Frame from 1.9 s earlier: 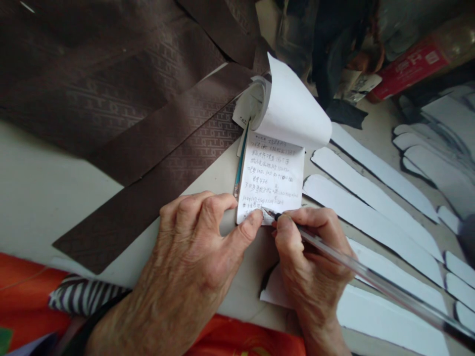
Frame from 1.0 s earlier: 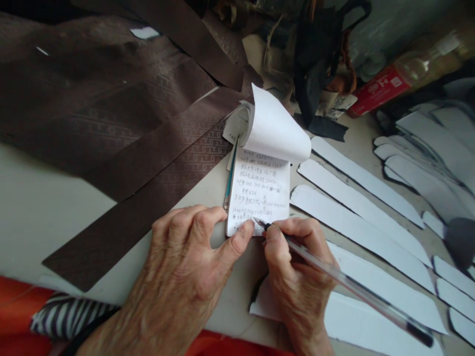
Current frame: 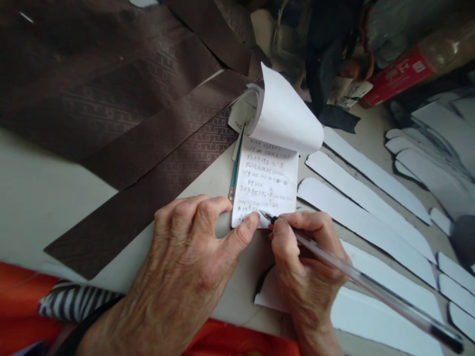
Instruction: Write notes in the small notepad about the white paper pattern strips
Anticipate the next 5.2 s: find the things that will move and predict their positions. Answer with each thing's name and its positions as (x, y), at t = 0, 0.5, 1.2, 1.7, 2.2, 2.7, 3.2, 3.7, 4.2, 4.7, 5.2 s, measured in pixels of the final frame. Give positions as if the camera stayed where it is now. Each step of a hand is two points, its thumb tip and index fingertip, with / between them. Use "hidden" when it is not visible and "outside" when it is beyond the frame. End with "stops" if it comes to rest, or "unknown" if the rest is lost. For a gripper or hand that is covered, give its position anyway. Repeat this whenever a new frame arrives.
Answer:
clear ballpoint pen with black ends: (350, 271) (349, 271) (417, 292) (367, 271) (352, 270) (348, 267) stops
right hand: (286, 223)/(284, 234) (283, 224)/(283, 234) (349, 235)/(366, 240) (297, 223)/(302, 231) (285, 224)/(285, 234) stops

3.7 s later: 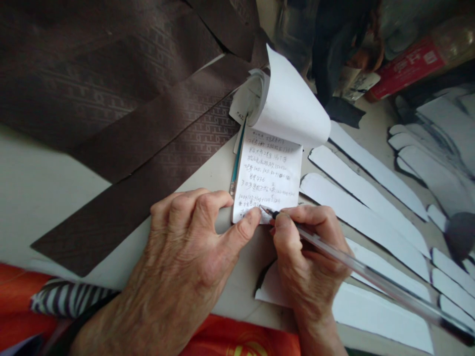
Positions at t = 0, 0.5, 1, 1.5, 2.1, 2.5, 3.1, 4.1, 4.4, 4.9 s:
left hand: (233, 233)/(257, 213) (232, 231)/(259, 212) (234, 232)/(258, 213) (233, 230)/(258, 211) (235, 230)/(259, 211) (234, 230)/(258, 212) (224, 227)/(256, 212) (225, 228)/(257, 213) (227, 228)/(258, 212) (231, 228)/(256, 213)
right hand: (283, 218)/(284, 228) (285, 218)/(285, 228) (287, 217)/(288, 226) (286, 217)/(286, 227) (287, 216)/(286, 227) (286, 219)/(287, 229) (295, 219)/(292, 228) (295, 219)/(294, 229) (294, 218)/(293, 228) (291, 218)/(291, 228)

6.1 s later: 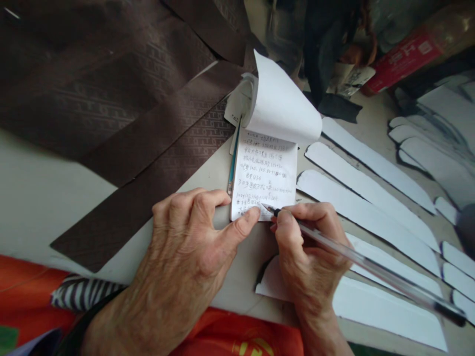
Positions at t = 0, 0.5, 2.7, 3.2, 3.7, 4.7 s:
clear ballpoint pen with black ends: (355, 257) (354, 256) (299, 227) hidden hidden (354, 255)
right hand: (284, 216)/(286, 225) (285, 214)/(286, 222) (284, 214)/(287, 215) unknown

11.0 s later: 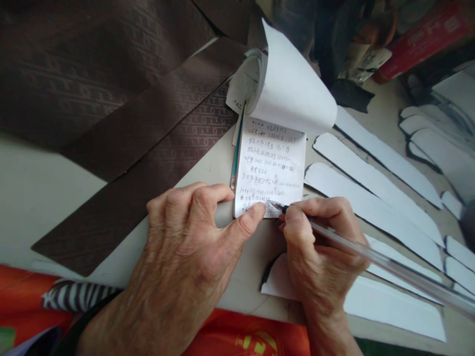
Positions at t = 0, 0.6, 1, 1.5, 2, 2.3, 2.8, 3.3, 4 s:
clear ballpoint pen with black ends: (365, 252) (366, 253) (366, 252) (400, 248) (396, 240) (397, 241) (389, 238) (391, 239) (428, 255)
left hand: (237, 226)/(263, 207) (236, 227)/(262, 207) (235, 226)/(261, 207) (233, 222)/(263, 206) (233, 226)/(264, 210) (231, 224)/(261, 207) (240, 224)/(273, 208) stops
right hand: (294, 213)/(296, 222) (293, 212)/(297, 222) (294, 213)/(297, 222) (319, 204)/(321, 214) (330, 198)/(327, 207) (326, 199)/(324, 209) (323, 201)/(319, 212) (325, 199)/(321, 211) (365, 202)/(364, 208)

